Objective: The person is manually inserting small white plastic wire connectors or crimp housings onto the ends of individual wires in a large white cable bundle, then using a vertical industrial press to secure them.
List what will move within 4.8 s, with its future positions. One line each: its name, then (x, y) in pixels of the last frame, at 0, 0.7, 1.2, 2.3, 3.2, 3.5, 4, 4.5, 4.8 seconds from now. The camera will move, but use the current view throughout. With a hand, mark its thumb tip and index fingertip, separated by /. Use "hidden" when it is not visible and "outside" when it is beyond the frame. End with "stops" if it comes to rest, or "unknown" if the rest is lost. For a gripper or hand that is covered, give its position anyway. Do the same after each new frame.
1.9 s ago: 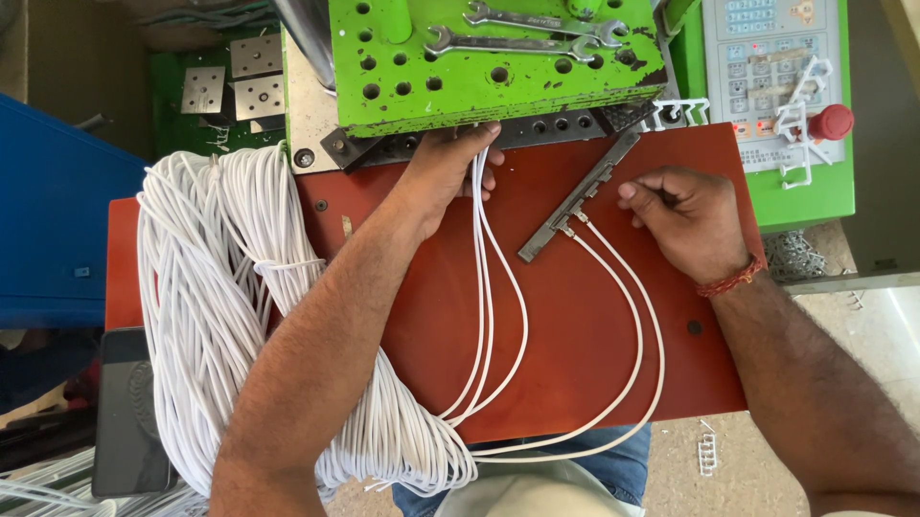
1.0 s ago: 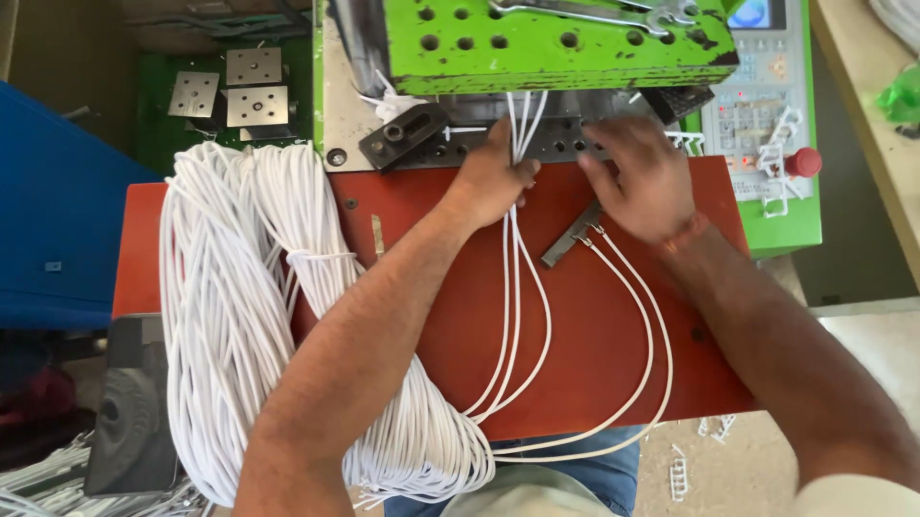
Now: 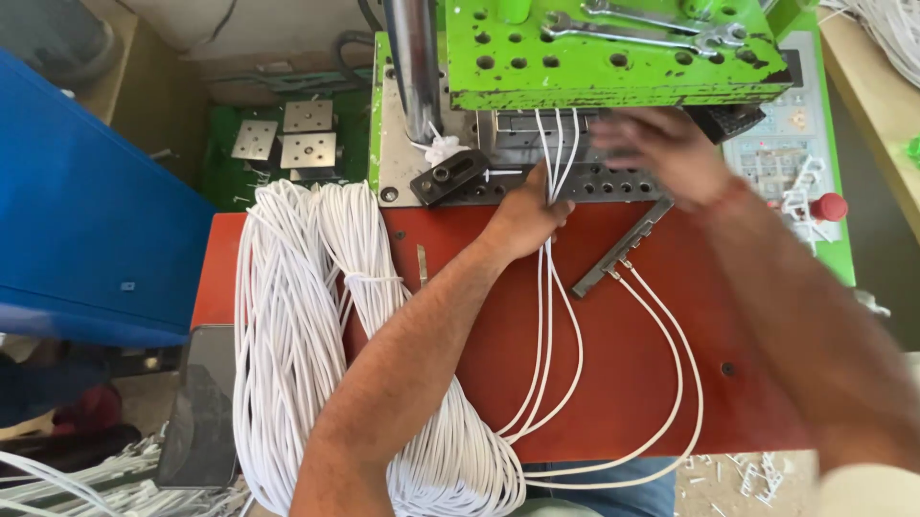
dark metal insert bar: (622, 246) (622, 246) (622, 246) (622, 246) (557, 214) (548, 121) hidden hidden hidden
notched metal insert bar: hidden hidden hidden (542, 184) (511, 223) stops
small bunch of white cables: (549, 319) (542, 317) (541, 322) (401, 367) (13, 477) stops
pair of white cables: (687, 388) (687, 388) (687, 388) (687, 388) (639, 372) (592, 323) (510, 297) (499, 304) (526, 292)
left hand: (570, 206)/(548, 161) (563, 206)/(533, 165) (561, 200)/(539, 163) (290, 316)/(308, 288) (590, 310)/(569, 290) (586, 214)/(601, 232) (541, 135)/(547, 153) (505, 139)/(510, 155) (510, 136)/(499, 152)
right hand: (631, 130)/(613, 109) (564, 114)/(568, 109) (611, 112)/(611, 97) (620, 173)/(605, 161) (560, 219)/(568, 204) (536, 135)/(550, 119) (526, 66)/(530, 56) (522, 81)/(528, 72) (523, 87)/(530, 81)

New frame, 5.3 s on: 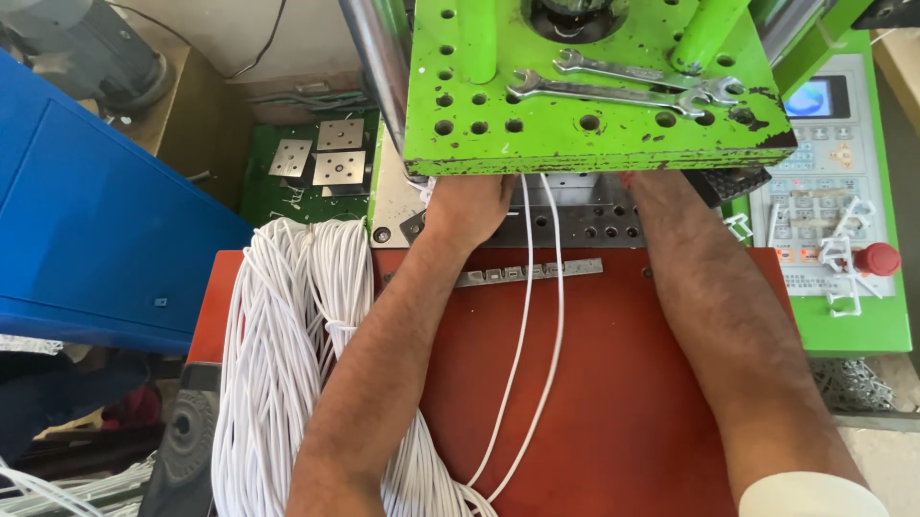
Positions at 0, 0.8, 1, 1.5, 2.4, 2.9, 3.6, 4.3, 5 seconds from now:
pair of white cables: (539, 345) (549, 347) (549, 349) (536, 367) stops
large white cable bundle: (266, 366) (266, 366) (266, 366) (266, 366) (266, 366) (266, 366) (290, 363) (286, 407) (287, 405)
left hand: (515, 176)/(509, 156) (531, 192)/(516, 167) (521, 190)/(515, 167) outside outside (217, 364)/(191, 360) outside outside outside
right hand: (545, 121)/(556, 122) (536, 159)/(533, 143) (539, 158)/(534, 145) (776, 430)/(765, 371) outside/(813, 494) (782, 513)/(801, 484) outside outside outside

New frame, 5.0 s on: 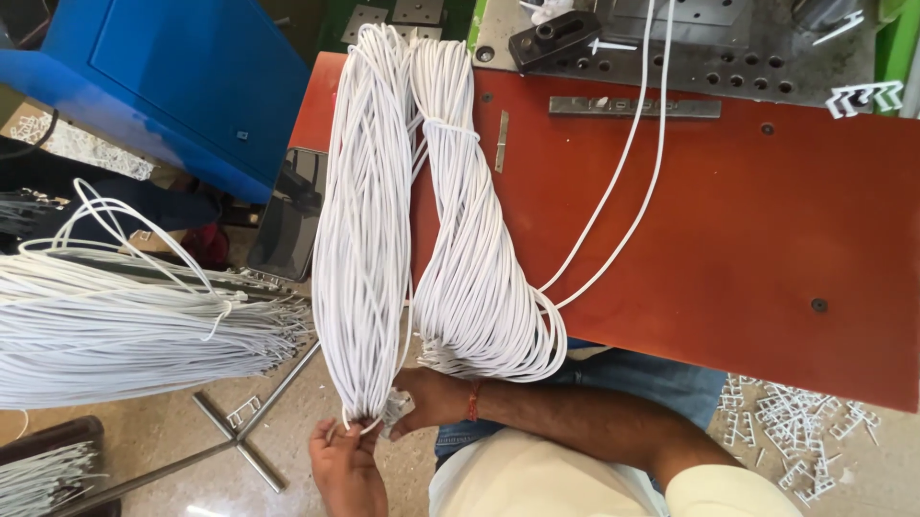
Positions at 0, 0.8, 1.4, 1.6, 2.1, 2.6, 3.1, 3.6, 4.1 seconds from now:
large white cable bundle: (365, 230) (382, 235) (374, 223) (374, 222) (373, 217) (376, 222) (376, 226) (377, 219) (387, 211)
left hand: (350, 429)/(340, 418) (379, 412)/(370, 399) (418, 401)/(396, 369) (417, 405)/(403, 374) (393, 410)/(361, 384) (401, 399)/(392, 395) (395, 414)/(386, 410) (412, 428)/(408, 391) (386, 373)/(362, 350)
right hand: (393, 432)/(373, 382) (416, 401)/(409, 390) (419, 408)/(422, 395) (420, 417)/(415, 405) (404, 436)/(420, 423) (432, 411)/(420, 394) (436, 397)/(429, 383) (405, 391)/(394, 350) (442, 386)/(445, 374)

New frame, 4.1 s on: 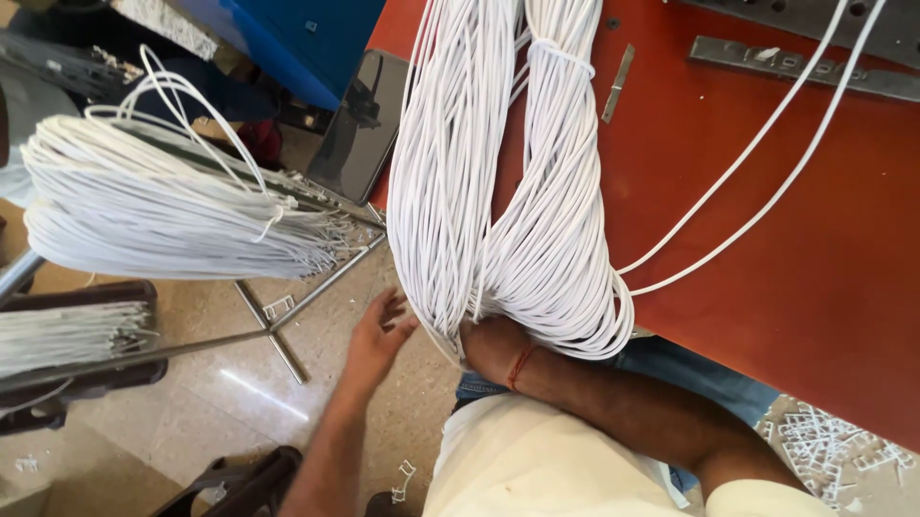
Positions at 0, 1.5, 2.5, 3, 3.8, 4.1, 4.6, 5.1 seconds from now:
large white cable bundle: (446, 151) (439, 114) stops
pair of white cables: hidden (549, 364) (751, 203) (748, 214) (762, 226) (741, 212) (696, 137) (686, 147)
left hand: (419, 323)/(397, 293) (581, 388)/(586, 372) outside outside outside/(908, 180) outside/(892, 131) outside outside
right hand: (471, 344)/(475, 332) (699, 460)/(664, 432) outside outside outside outside outside outside

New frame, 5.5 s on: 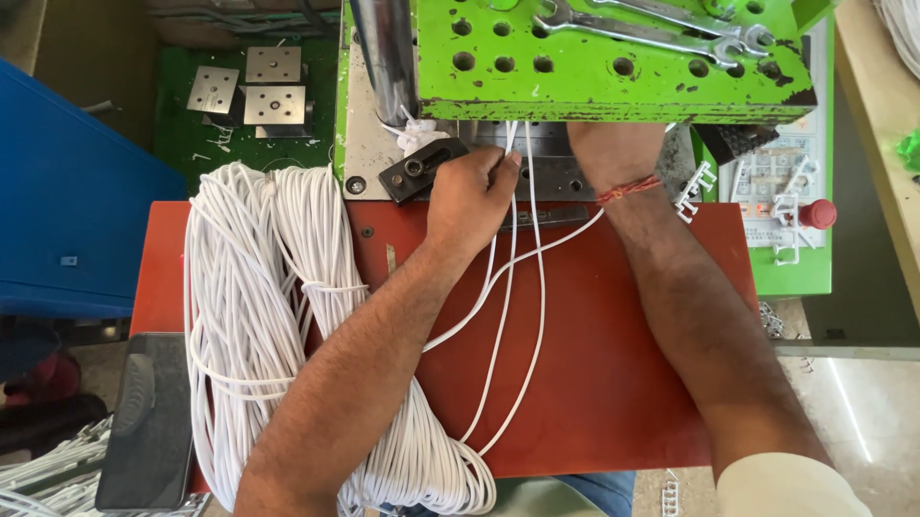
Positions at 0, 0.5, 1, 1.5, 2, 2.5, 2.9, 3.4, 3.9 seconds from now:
pair of white cables: (477, 304) (484, 299) (475, 293) (510, 227) (424, 297) stops
left hand: (516, 157)/(499, 186) (516, 157)/(502, 176) (516, 164)/(508, 148) (494, 242)/(498, 219) (503, 280)/(518, 239) (502, 283)/(514, 242) stops
right hand: (566, 88)/(585, 72) (561, 96)/(576, 95) (560, 126)/(557, 113) (634, 103)/(628, 100) (561, 126)/(582, 120) (555, 131)/(572, 135) (555, 132)/(574, 123) (560, 122)/(578, 120) (553, 123)/(571, 120)

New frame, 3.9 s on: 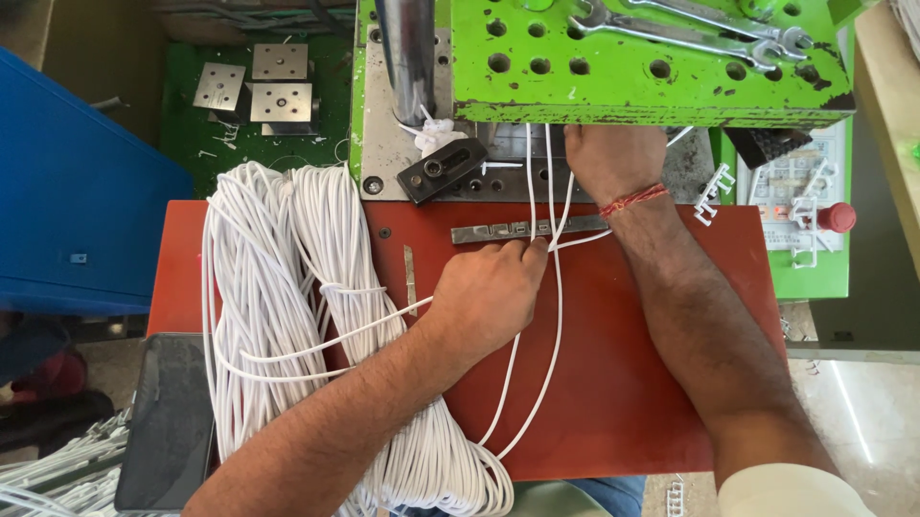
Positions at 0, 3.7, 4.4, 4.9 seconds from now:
pair of white cables: (430, 300) (476, 306) stops
left hand: (518, 282)/(529, 248) outside/(489, 496) outside outside
right hand: (568, 122)/(585, 119) (771, 442)/(779, 424) (671, 256)/(665, 226) (619, 240)/(619, 198)

